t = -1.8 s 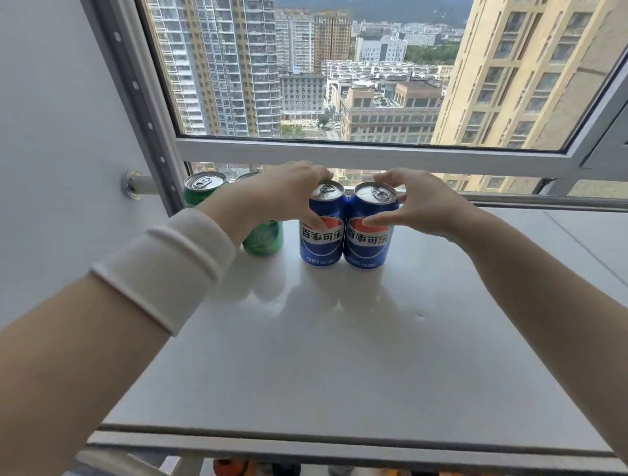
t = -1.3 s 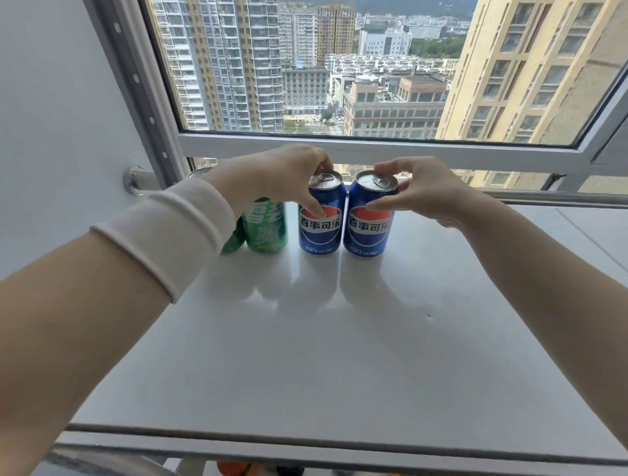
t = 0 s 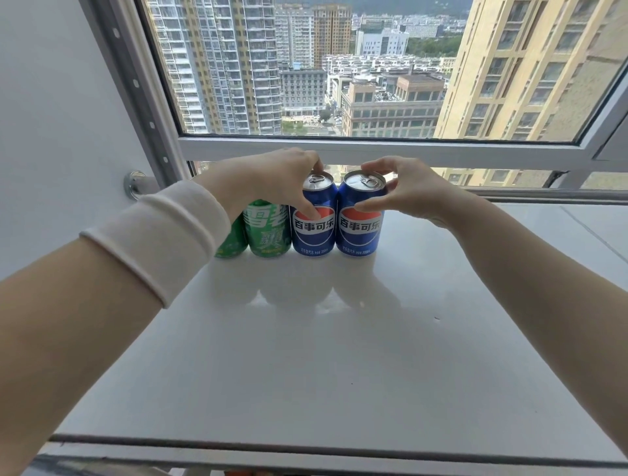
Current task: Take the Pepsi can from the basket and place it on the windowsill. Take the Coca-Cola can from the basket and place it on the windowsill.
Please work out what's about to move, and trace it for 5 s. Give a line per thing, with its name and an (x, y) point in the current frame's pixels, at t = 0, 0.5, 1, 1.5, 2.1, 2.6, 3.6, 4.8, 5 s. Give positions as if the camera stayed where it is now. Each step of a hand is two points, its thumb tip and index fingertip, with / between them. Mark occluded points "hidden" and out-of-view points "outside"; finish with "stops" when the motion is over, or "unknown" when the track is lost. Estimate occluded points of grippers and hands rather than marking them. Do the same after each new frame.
left hand: (324, 216)/(322, 166) (345, 209)/(336, 141) (519, 394)/(485, 278) outside outside outside outside outside outside
right hand: (353, 207)/(358, 167) (379, 200)/(397, 155) (556, 397)/(567, 299) outside outside outside outside outside outside

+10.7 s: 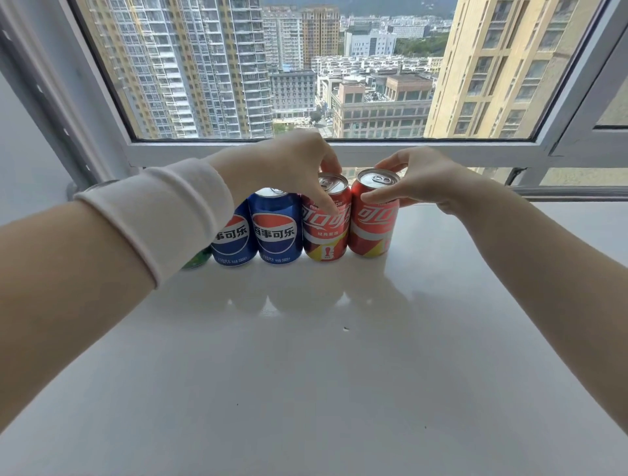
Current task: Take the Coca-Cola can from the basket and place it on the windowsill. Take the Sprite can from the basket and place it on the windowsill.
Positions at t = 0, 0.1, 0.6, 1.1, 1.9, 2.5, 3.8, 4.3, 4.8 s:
left hand: (340, 210)/(339, 172) (340, 210)/(341, 172) (343, 199)/(341, 171) (343, 199)/(342, 172) (353, 202)/(347, 157) (461, 464)/(423, 332) unknown
right hand: (360, 200)/(371, 174) (357, 197)/(371, 173) (364, 190)/(375, 166) (364, 191)/(376, 166) (391, 195)/(415, 152) (554, 445)/(575, 328) unknown

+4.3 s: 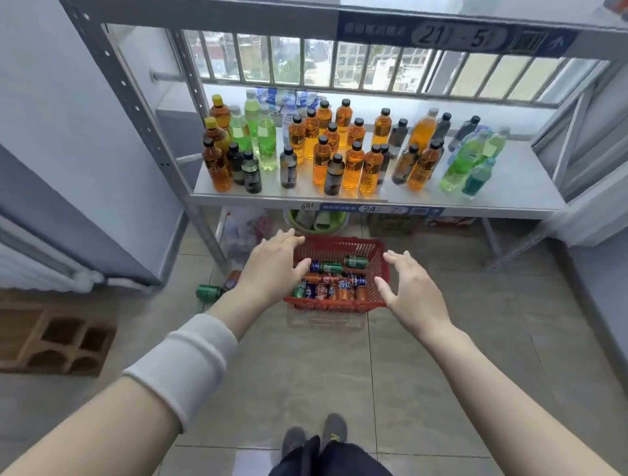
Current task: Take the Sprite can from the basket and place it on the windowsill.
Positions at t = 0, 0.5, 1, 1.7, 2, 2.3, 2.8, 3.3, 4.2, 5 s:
green Sprite can: (298, 290) (298, 290) (298, 290) (298, 290) (298, 290) (298, 290) (301, 295) (307, 288) (336, 204) (326, 32)
green Sprite can: (356, 262) (356, 262) (356, 262) (356, 262) (356, 262) (356, 262) (354, 263) (353, 263) (368, 209) (376, 57)
left hand: (310, 255)/(303, 230) (319, 247)/(311, 233) (330, 255)/(325, 249) (312, 284)/(308, 280) (307, 284)/(300, 274) (306, 289)/(300, 276) (308, 292)/(302, 278) (312, 287)/(303, 273) (338, 200)/(323, 194) (333, 27)/(316, 21)
right hand: (377, 277)/(385, 250) (385, 253)/(389, 237) (368, 256)/(371, 250) (342, 286)/(349, 287) (340, 279)/(353, 278) (351, 269)/(358, 259) (357, 271)/(360, 258) (348, 270)/(358, 262) (361, 201)/(356, 215) (369, 49)/(362, 54)

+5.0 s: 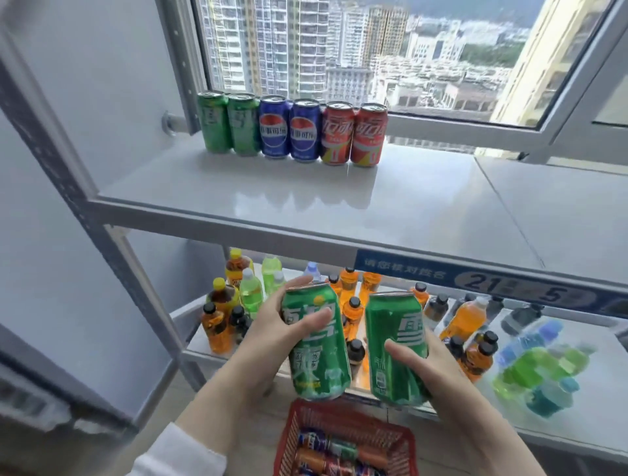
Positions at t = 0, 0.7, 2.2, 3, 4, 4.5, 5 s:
green Sprite can: (316, 342) (272, 186) (191, 135) (201, 132) (204, 133) (206, 134) (207, 138)
green Sprite can: (397, 347) (357, 202) (245, 146) (239, 137) stops
left hand: (332, 319)/(318, 277) (291, 174)/(282, 142) (195, 120)/(202, 104) (202, 112)/(202, 99) (204, 109)/(203, 98) (205, 108)/(202, 97) (203, 101)/(192, 83)
right hand: (385, 356)/(380, 321) (338, 202)/(346, 178) (224, 126)/(231, 99) (214, 108)/(231, 94) (215, 107)/(235, 92) (214, 109)/(236, 97) (213, 103)/(243, 79)

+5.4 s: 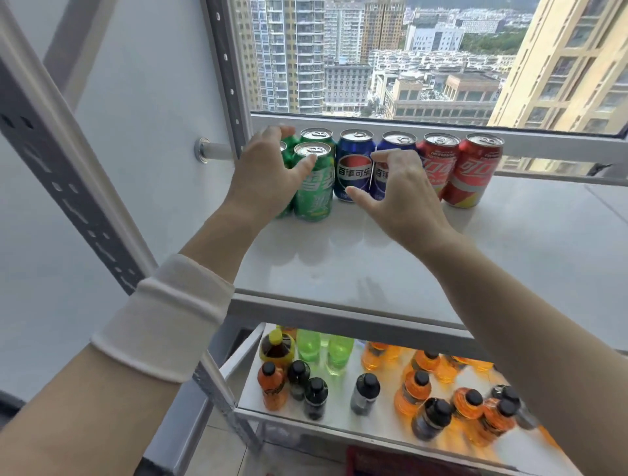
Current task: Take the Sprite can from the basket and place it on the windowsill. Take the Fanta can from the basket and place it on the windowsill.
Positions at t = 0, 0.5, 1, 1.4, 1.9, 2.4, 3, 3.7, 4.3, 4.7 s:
left hand: (312, 149)/(292, 122) (469, 324)/(430, 271) outside outside outside outside outside outside outside outside
right hand: (347, 184)/(375, 150) (513, 361)/(535, 302) outside outside outside outside outside outside outside outside

